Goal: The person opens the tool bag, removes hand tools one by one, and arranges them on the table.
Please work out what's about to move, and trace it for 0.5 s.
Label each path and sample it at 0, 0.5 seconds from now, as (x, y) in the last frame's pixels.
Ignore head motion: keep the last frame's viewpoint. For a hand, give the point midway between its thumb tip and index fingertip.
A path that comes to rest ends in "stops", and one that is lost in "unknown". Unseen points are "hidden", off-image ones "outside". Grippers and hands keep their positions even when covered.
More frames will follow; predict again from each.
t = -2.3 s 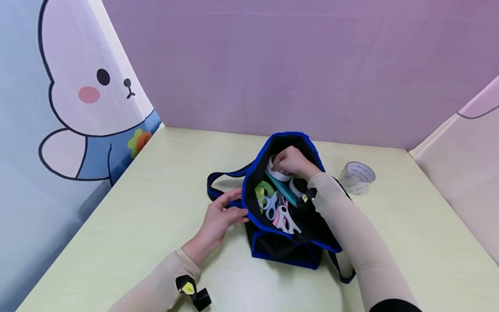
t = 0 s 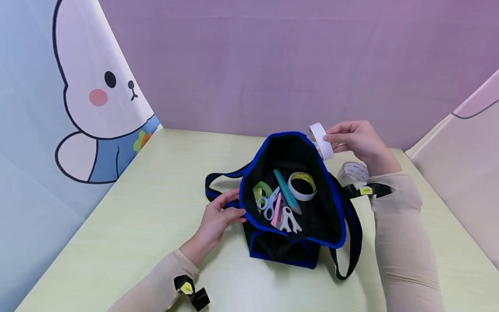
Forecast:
white tape roll with red-printed core: (320, 141) (344, 144)
right hand: (323, 137) (347, 142)

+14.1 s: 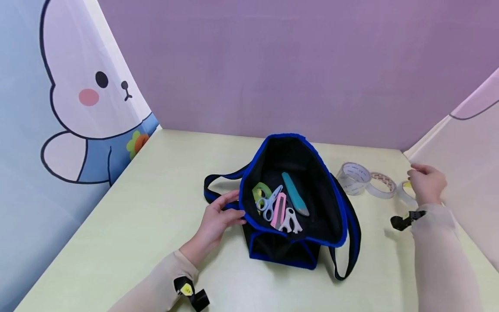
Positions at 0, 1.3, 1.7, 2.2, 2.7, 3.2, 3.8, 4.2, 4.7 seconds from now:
small yellow-green tape roll: (261, 192) (261, 192) (261, 192) (261, 192) (263, 190) (265, 190) (269, 186) (274, 182) (289, 173)
right hand: (408, 166) (286, 149) (267, 170) (262, 185) (263, 187) (266, 184) (272, 179) (278, 174) (294, 166)

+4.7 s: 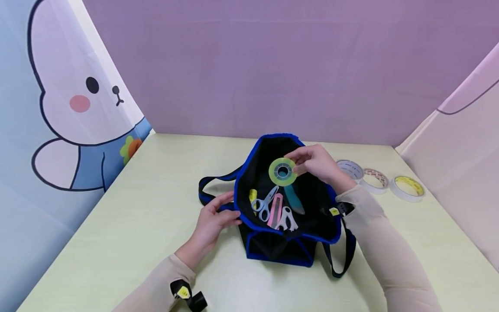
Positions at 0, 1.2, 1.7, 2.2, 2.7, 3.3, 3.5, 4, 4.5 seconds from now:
small yellow-green tape roll: (283, 172) (346, 171) (363, 181) (365, 197) (364, 203) stops
right hand: (288, 165) (353, 168) (372, 179) (373, 195) (372, 205) (373, 206) (374, 201) (369, 183) (342, 159)

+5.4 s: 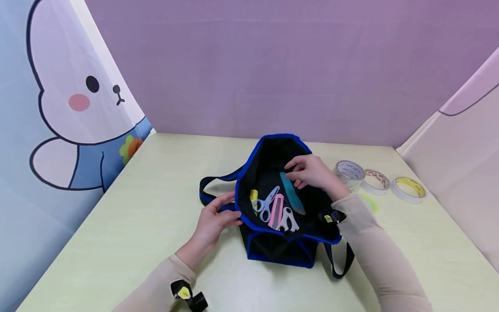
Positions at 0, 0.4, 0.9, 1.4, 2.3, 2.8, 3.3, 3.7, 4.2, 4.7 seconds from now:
teal utility knife: (292, 193) (292, 193) (292, 193) (291, 192) (291, 191) (286, 186) (287, 177) (291, 175) (304, 171) (321, 171)
right hand: (285, 173) (281, 183) (284, 189) (285, 189) (290, 188) (286, 183) (289, 174) (295, 171) (308, 168) (324, 170)

